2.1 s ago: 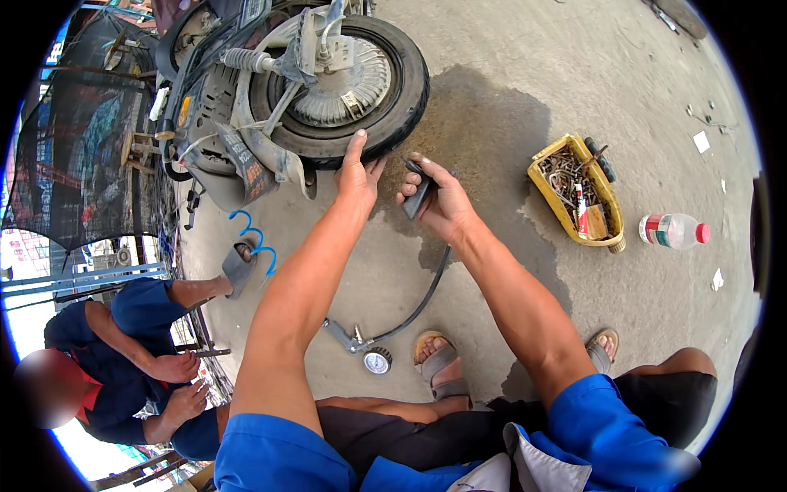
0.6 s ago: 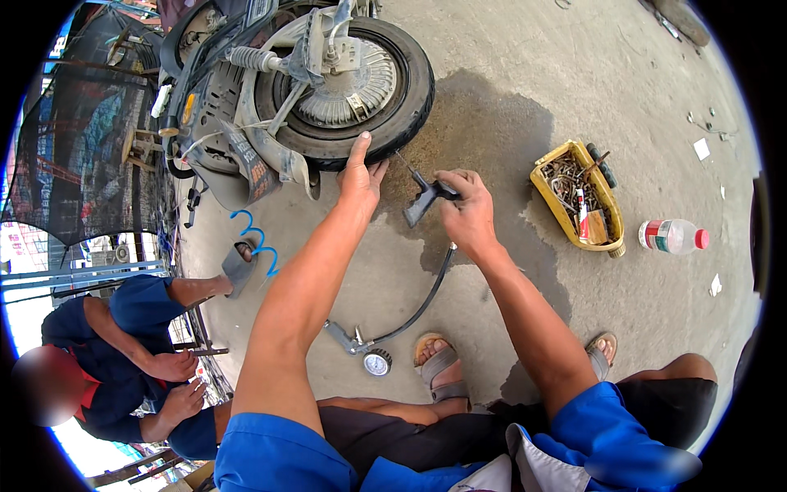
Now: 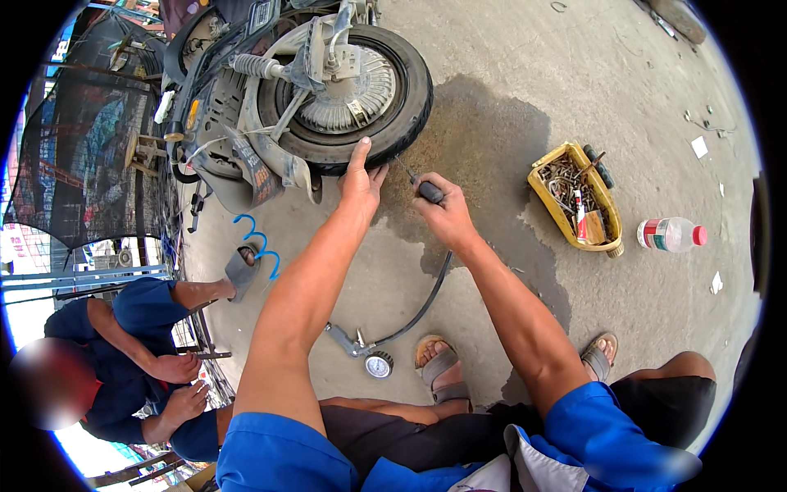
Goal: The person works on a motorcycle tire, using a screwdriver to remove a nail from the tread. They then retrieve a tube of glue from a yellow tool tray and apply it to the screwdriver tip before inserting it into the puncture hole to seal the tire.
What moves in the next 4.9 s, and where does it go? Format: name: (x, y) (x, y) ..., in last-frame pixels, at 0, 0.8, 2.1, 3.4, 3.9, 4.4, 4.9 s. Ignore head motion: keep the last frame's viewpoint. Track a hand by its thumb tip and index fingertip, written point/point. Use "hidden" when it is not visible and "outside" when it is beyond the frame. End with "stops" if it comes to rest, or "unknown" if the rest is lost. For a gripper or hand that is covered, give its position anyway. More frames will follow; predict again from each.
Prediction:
gray pistol-grip tire repair tool: (427, 189) hidden (430, 198) (429, 204) (419, 199) (423, 206) (438, 176)

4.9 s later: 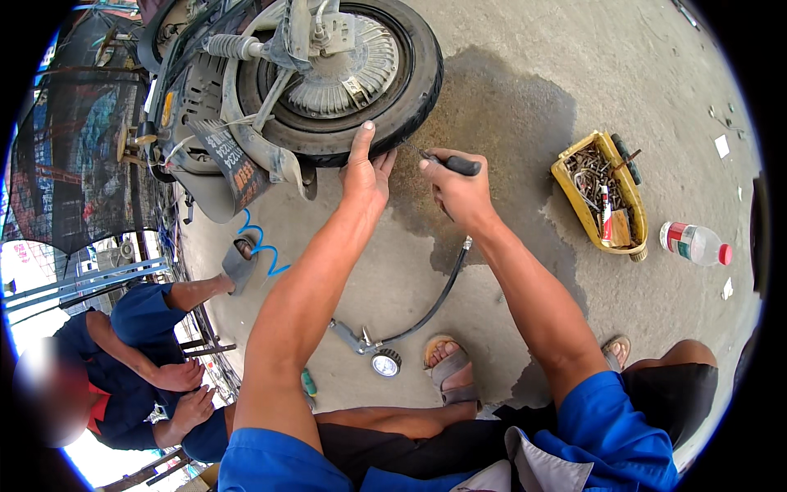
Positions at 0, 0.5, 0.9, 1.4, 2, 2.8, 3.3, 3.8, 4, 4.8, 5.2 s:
gray pistol-grip tire repair tool: (453, 164) (443, 176) (438, 183) (436, 182) (432, 180) (430, 181) (432, 173) (436, 160) (433, 164) (435, 160) (428, 171)
right hand: (426, 161)/(427, 157) (420, 165)/(421, 155) (431, 148)/(426, 156) (435, 185)/(432, 154) (431, 151)/(422, 161) (417, 147)/(411, 156) (454, 163)/(460, 141) (410, 160)/(413, 166) (421, 139)/(404, 148) (428, 161)/(423, 153) (441, 185)/(424, 170)

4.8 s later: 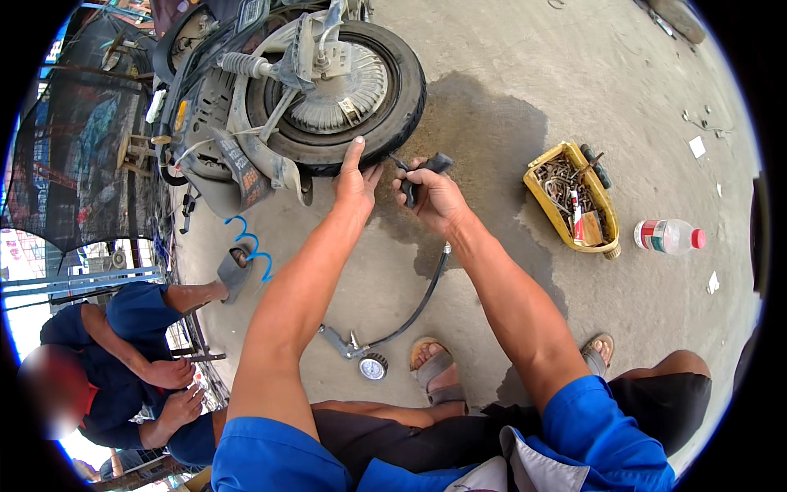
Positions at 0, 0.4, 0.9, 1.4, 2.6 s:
gray pistol-grip tire repair tool: (418, 173) (412, 184) (414, 184) (417, 181) (420, 194)
right hand: (411, 175)/(407, 168) (423, 196)/(408, 183) (422, 164)/(419, 165) (425, 201)/(412, 190) (437, 206)/(431, 182)

